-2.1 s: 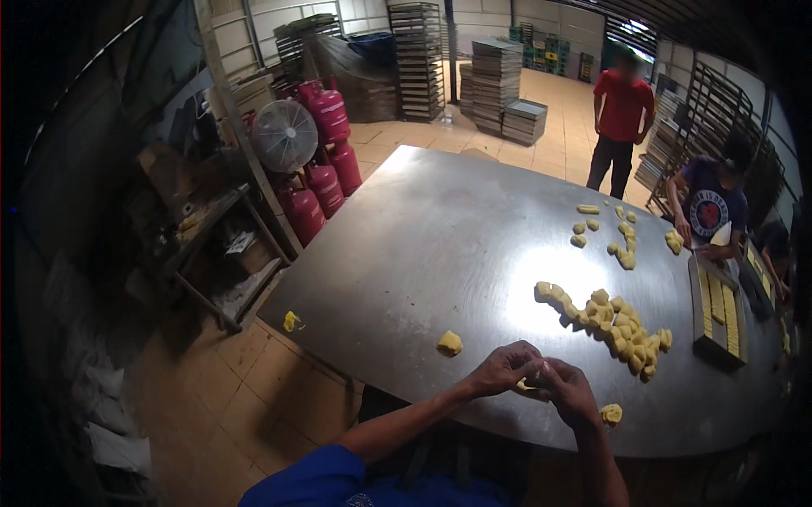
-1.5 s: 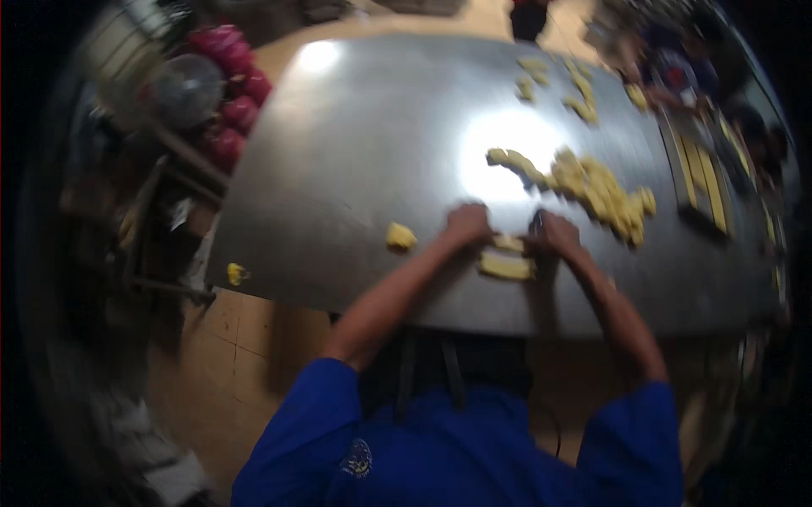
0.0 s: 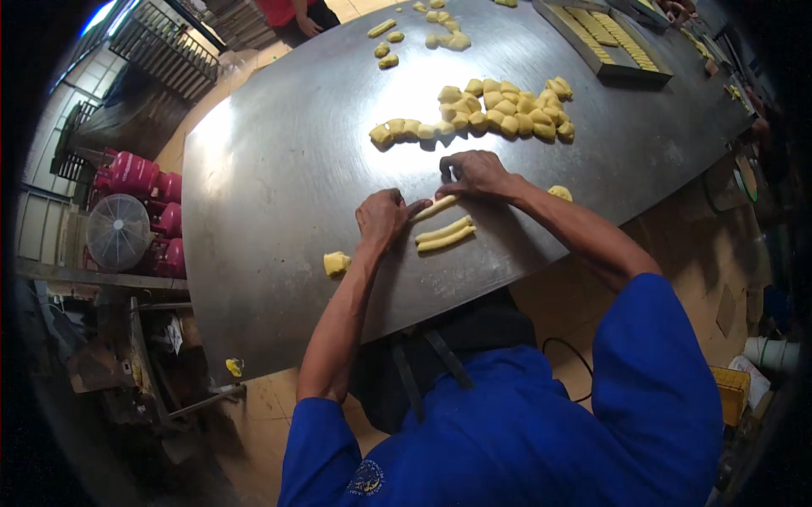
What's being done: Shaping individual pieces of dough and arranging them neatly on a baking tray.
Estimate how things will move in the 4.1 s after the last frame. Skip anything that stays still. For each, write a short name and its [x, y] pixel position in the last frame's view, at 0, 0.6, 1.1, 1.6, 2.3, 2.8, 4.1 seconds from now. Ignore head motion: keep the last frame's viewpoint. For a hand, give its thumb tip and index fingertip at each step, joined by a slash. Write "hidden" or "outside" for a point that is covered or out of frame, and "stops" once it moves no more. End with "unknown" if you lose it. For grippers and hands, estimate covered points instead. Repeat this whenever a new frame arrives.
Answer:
left hand: [433, 205]/[397, 213] [428, 200]/[399, 209] [425, 195]/[394, 205] [420, 205]/[387, 213] [427, 255]/[415, 226] [418, 215]/[417, 202] [420, 235]/[393, 203]
right hand: [441, 197]/[449, 178] [438, 193]/[453, 178] [434, 189]/[445, 175] [430, 199]/[444, 182] [486, 221]/[476, 197] [463, 198]/[457, 191] [440, 208]/[437, 193]

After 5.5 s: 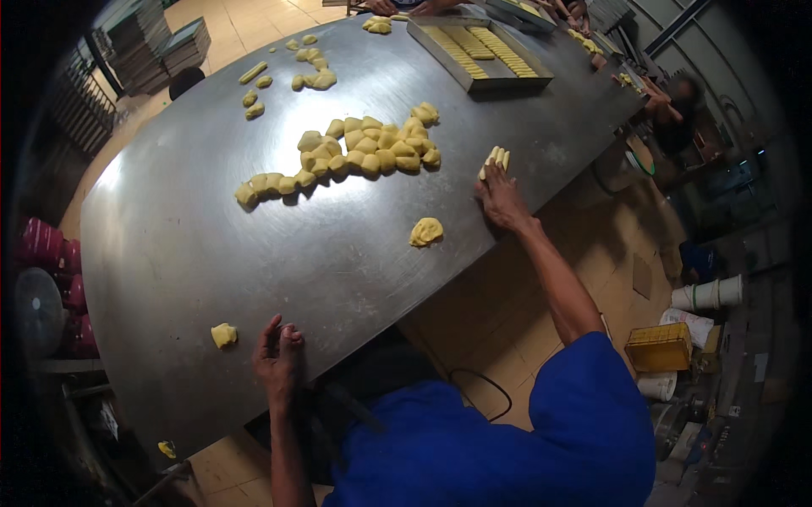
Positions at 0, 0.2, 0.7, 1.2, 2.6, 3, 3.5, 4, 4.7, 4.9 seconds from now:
yellow dough piece: hidden hidden hidden hidden [412, 248] [347, 298] [336, 304] [341, 295] stops
left hand: [289, 329]/[281, 315] [290, 330]/[283, 316] [330, 300]/[324, 282] [487, 180]/[488, 163] [390, 254]/[387, 242] [335, 295]/[343, 285] [329, 303]/[322, 302] [325, 295]/[306, 298] [336, 296]/[305, 299] [333, 295]/[303, 300]
right hand: [489, 179]/[499, 158] [502, 186]/[516, 172] [495, 180]/[499, 164] [503, 190]/[505, 177] [423, 257]/[419, 240] [353, 298]/[343, 283] [338, 305]/[345, 292] [353, 287]/[365, 264] [342, 291]/[353, 265] [339, 285]/[353, 263]

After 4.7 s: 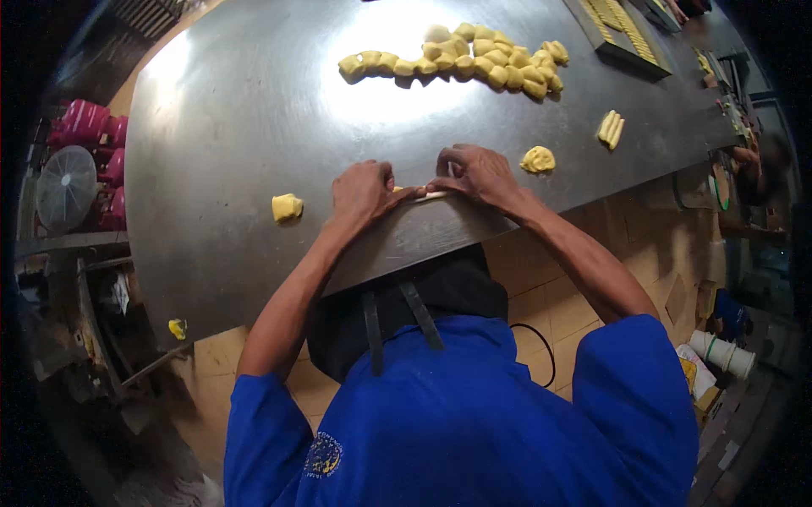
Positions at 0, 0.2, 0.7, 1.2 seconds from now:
left hand: [422, 196]/[384, 192] [418, 194]/[380, 193] [412, 188]/[376, 187] [404, 179]/[367, 178]
right hand: [430, 192]/[446, 170] [429, 186]/[447, 168] [425, 182]/[443, 165] [422, 168]/[439, 155]

